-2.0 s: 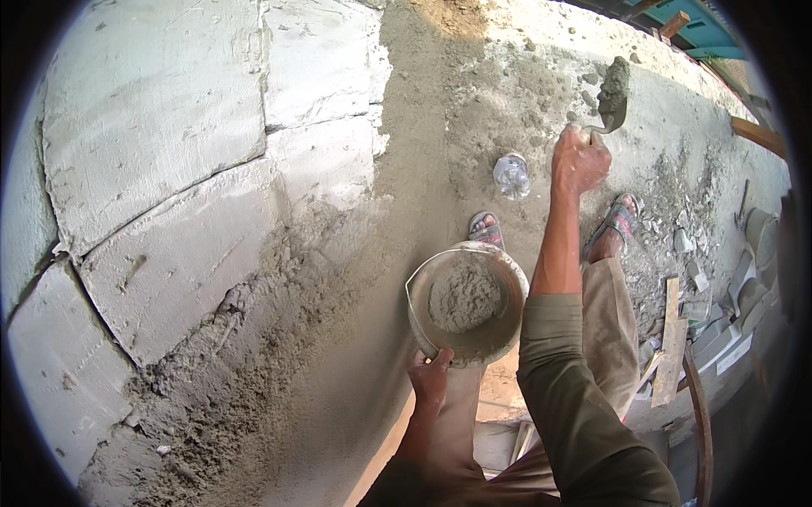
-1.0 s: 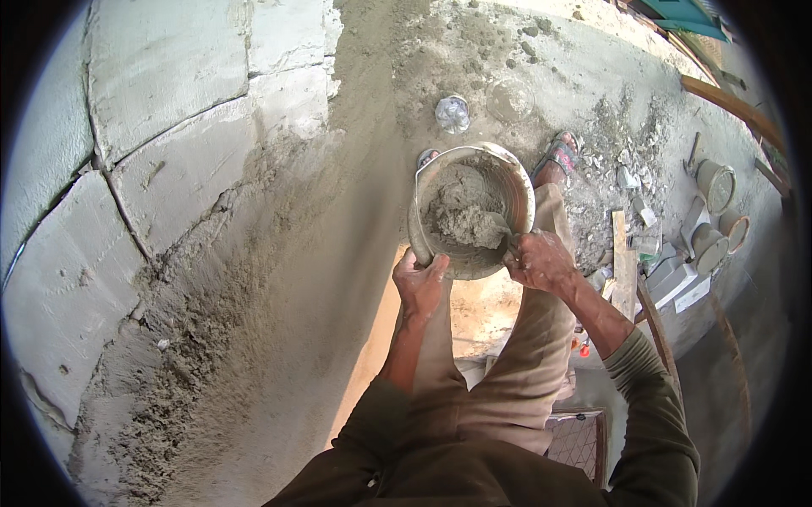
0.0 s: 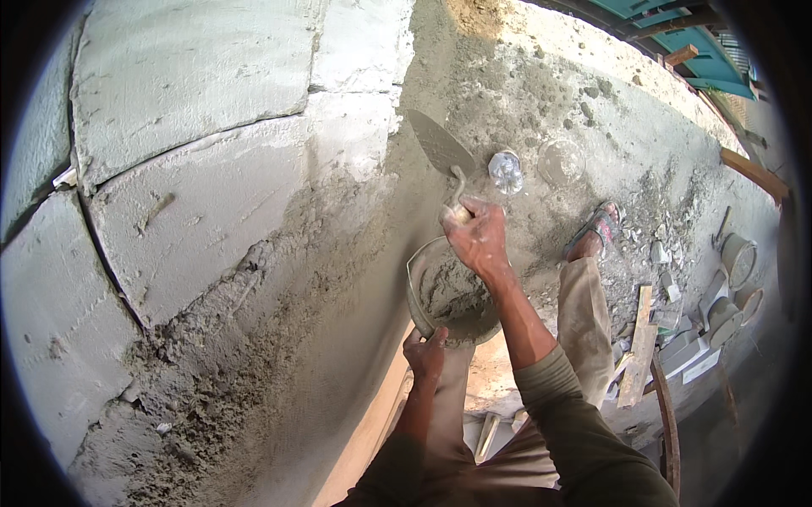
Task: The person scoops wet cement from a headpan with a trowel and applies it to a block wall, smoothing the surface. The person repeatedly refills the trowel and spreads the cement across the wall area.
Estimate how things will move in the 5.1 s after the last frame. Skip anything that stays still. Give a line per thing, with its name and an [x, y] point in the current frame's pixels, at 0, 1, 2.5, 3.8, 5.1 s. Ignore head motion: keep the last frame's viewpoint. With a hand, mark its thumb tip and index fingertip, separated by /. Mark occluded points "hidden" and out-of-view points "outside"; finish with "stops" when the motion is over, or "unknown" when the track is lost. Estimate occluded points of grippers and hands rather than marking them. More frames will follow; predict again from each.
steel trowel with wooden handle: [452, 162] [658, 333] [494, 127] [632, 311] [513, 300]
cement-stained bucket with wire handle: [457, 292] [699, 353] [459, 266] [622, 271] [485, 265]
left hand: [441, 327]/[439, 324] [633, 415]/[621, 364] [442, 309]/[441, 306] [564, 330]/[557, 316] [454, 310]/[451, 308]
right hand: [445, 214]/[451, 214] [656, 369]/[665, 357] [473, 178]/[478, 195] [637, 357]/[634, 354] [537, 310]/[546, 309]

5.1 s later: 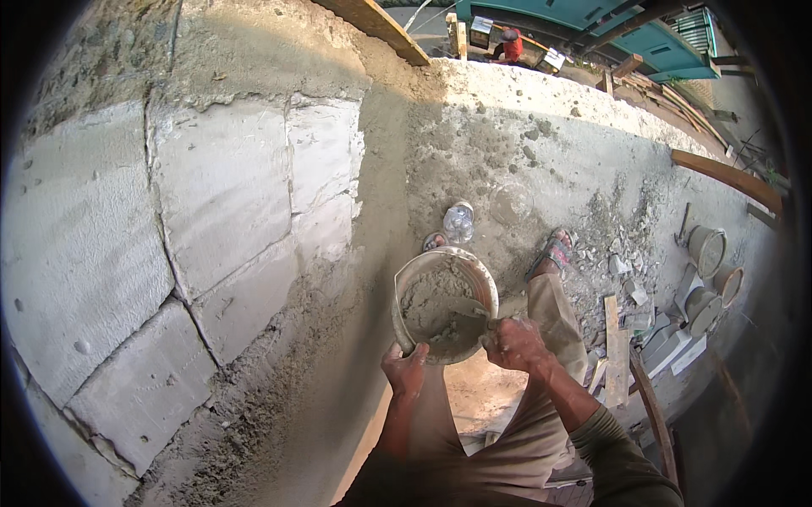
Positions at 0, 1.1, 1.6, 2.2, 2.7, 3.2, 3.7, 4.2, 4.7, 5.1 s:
steel trowel with wooden handle: [467, 330] [565, 425] [553, 259] [379, 305] [550, 336] [565, 420] [508, 361] [528, 94] [454, 339] [582, 265]
cement-stained bucket with wire handle: [444, 304] [570, 390] [442, 306] [414, 341] [522, 378] [603, 424] [458, 308] [404, 327] [433, 327] [521, 321]
left hand: [422, 341]/[420, 340] [487, 437]/[479, 425] [408, 352]/[405, 340] [400, 384]/[400, 378] [471, 417]/[446, 370] [512, 470]/[506, 423] [412, 361]/[409, 347] [388, 372]/[387, 367] [400, 372]/[397, 369] [479, 389]/[460, 349]
right hand: [487, 335]/[497, 334] [564, 454]/[571, 462] [545, 302]/[538, 311] [379, 363]/[394, 357] [555, 403]/[563, 399] [567, 443]/[579, 447] [506, 408]/[499, 411] [481, 113]/[492, 123] [491, 384]/[496, 373] [560, 364]/[567, 350]

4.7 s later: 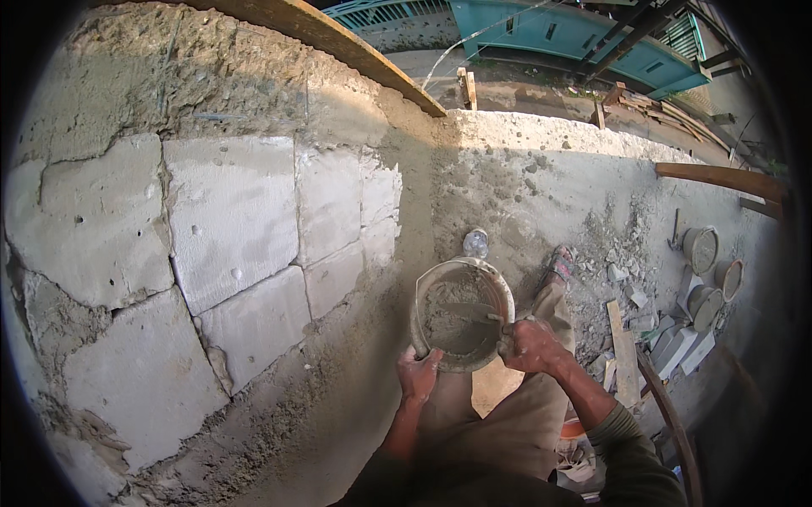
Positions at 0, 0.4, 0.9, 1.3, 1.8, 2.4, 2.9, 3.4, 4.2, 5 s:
steel trowel with wooden handle: [477, 313] [561, 253] [545, 309] [561, 185] [387, 179] [574, 248] [617, 308] [549, 239] [436, 132] [445, 153]
cement-stained bucket with wire handle: [462, 313] [519, 286] [530, 282] [454, 305] [445, 320] [542, 284] [638, 287] [485, 280] [440, 321] [441, 319]
left hand: [437, 349]/[435, 348] [495, 334]/[481, 308] [493, 326]/[490, 318] [430, 345]/[427, 336] [419, 352]/[418, 346] [518, 324]/[494, 291] [592, 333]/[574, 287] [461, 322]/[457, 314] [420, 355]/[417, 351] [422, 353]/[421, 349]
right hand: [506, 345]/[510, 339] [556, 327]/[560, 317] [554, 345]/[559, 356] [541, 221]/[539, 233] [375, 243]/[391, 246] [577, 309]/[580, 308] [630, 334]/[637, 340] [550, 280]/[547, 289] [431, 153]/[437, 161] [445, 175]/[441, 180]

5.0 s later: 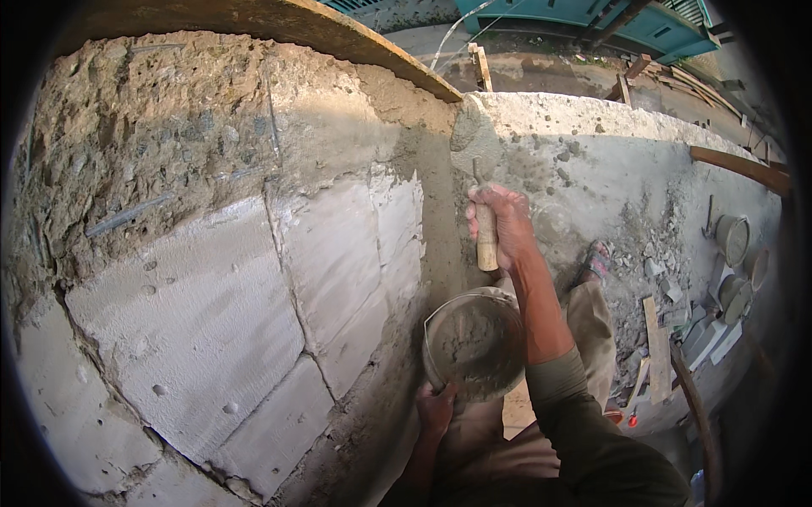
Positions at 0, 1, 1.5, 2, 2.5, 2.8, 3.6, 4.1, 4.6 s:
steel trowel with wooden handle: [476, 162] [575, 304] [726, 326] hidden hidden hidden [584, 369] [553, 140] [539, 352]
cement-stained bucket with wire handle: [473, 345] [586, 298] [764, 346] hidden hidden hidden [511, 332] [482, 378] [527, 372]
left hand: [455, 384]/[453, 378] [535, 350]/[526, 352] [698, 416]/[694, 397] unknown
right hand: [478, 191]/[473, 198] [604, 335]/[606, 329] [724, 368]/[725, 357] unknown

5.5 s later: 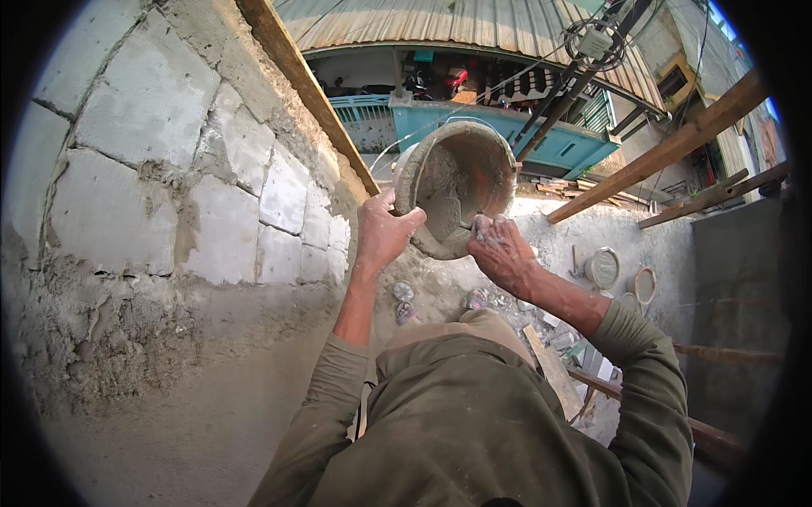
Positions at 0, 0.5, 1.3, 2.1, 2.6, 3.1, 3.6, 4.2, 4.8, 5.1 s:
steel trowel with wooden handle: [449, 218] [471, 189] [509, 184] [546, 194] [456, 251] [423, 237] [329, 250] [565, 323] [555, 302] [560, 303]
cement-stained bucket with wire handle: [455, 188] [468, 192] [486, 188] [519, 181] [465, 236] [381, 319] [386, 343] [451, 285] [553, 244] [567, 250]
left hand: [415, 215]/[414, 205] [437, 214]/[421, 176] [457, 215]/[436, 171] [483, 217]/[478, 158] [434, 265]/[426, 250] [366, 355]/[363, 352] [379, 378]/[374, 376] [430, 304]/[425, 303] [544, 250]/[536, 251] [567, 269]/[560, 270]
right hand: [485, 244]/[488, 241] [491, 236]/[494, 233] [516, 206]/[527, 210] [551, 215]/[560, 207] [468, 281]/[471, 282] [425, 270]/[425, 269] [344, 283]/[347, 279] [544, 329]/[542, 330] [546, 302]/[544, 304] [552, 299]/[549, 299]

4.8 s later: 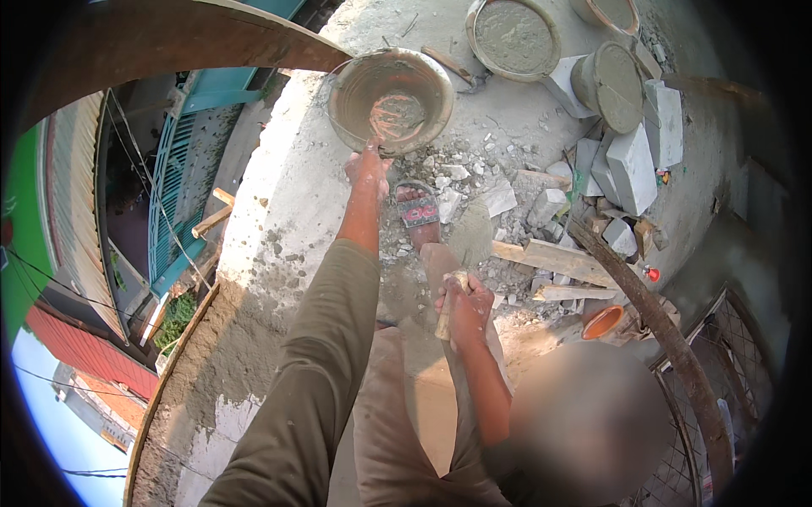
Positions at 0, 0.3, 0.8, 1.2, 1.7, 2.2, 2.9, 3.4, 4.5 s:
steel trowel with wooden handle: [468, 247] [482, 238] [487, 239] [417, 321] [407, 317] [400, 313] [325, 276] [325, 295] [276, 404]
cement-stained bucket with wire handle: [391, 103] [422, 84] stops
cement-stained bucket with wire handle: [514, 37] [514, 37] [521, 39] [547, 138] [368, 272] [302, 293] [305, 300] stops
left hand: [380, 141]/[375, 149] [451, 124]/[444, 132] [530, 38]/[528, 44] [569, 126]/[570, 136] [361, 306]/[370, 322] [302, 319]/[309, 307] [383, 415]/[384, 409] [382, 414]/[382, 409] [298, 493]/[298, 486]
right hand: [449, 277]/[447, 278] [454, 263]/[450, 265] [463, 261]/[457, 266] [426, 280]/[422, 284] [393, 347]/[398, 344] [415, 342]/[418, 328] [337, 292]/[343, 283] [341, 308]/[345, 298] [293, 417]/[295, 416]

